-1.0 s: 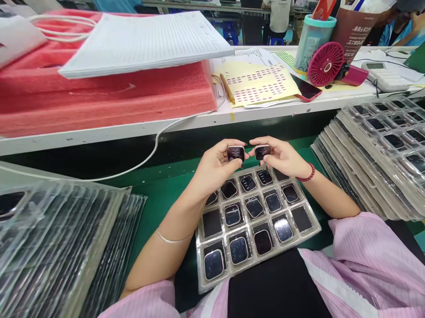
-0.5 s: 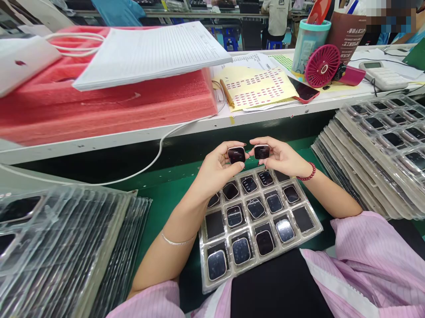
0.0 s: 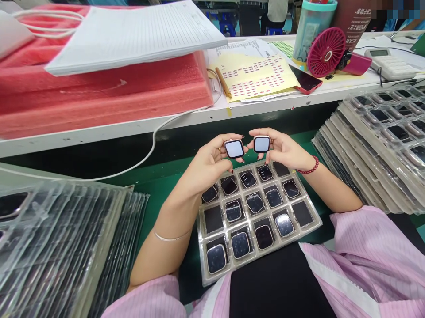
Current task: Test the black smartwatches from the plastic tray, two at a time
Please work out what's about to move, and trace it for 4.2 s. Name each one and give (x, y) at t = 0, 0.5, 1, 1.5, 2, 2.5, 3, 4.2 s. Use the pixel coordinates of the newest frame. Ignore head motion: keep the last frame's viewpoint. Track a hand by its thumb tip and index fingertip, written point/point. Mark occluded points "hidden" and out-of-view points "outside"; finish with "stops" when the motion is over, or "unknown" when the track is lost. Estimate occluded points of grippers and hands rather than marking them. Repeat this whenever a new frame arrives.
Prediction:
black smartwatch: (234, 148) (235, 151) (233, 151) (232, 156) (236, 157) (233, 153) (229, 154) (235, 156)
black smartwatch: (262, 143) (262, 148) (263, 149) (264, 152) (269, 152) (264, 150) (264, 153) (264, 156)
left hand: (236, 166)/(242, 139) (246, 160)/(243, 142) (245, 159)/(243, 143) (244, 150)/(244, 151) (241, 153)/(247, 145) (245, 162)/(245, 144) (245, 158)/(243, 153) (246, 163)/(246, 150)
right hand: (265, 157)/(250, 134) (261, 157)/(248, 142) (263, 158)/(249, 144) (260, 153)/(251, 151) (261, 158)/(256, 156) (260, 162)/(250, 147) (260, 161)/(250, 154) (262, 166)/(250, 157)

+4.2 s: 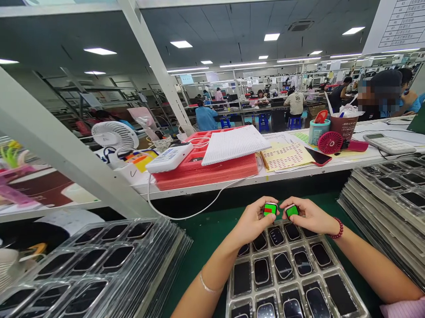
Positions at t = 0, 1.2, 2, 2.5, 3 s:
black smartwatch: (270, 209) (270, 204) (269, 205) (270, 204) (259, 191)
black smartwatch: (292, 211) (290, 205) (290, 206) (289, 205) (295, 190)
left hand: (279, 215)/(278, 205) (274, 209)/(276, 194) (276, 211)/(275, 199) (276, 214)/(275, 196) (254, 186)/(271, 191)
right hand: (291, 219)/(280, 211) (293, 215)/(281, 200) (293, 214)/(280, 201) (291, 215)/(279, 198) (298, 184)/(282, 194)

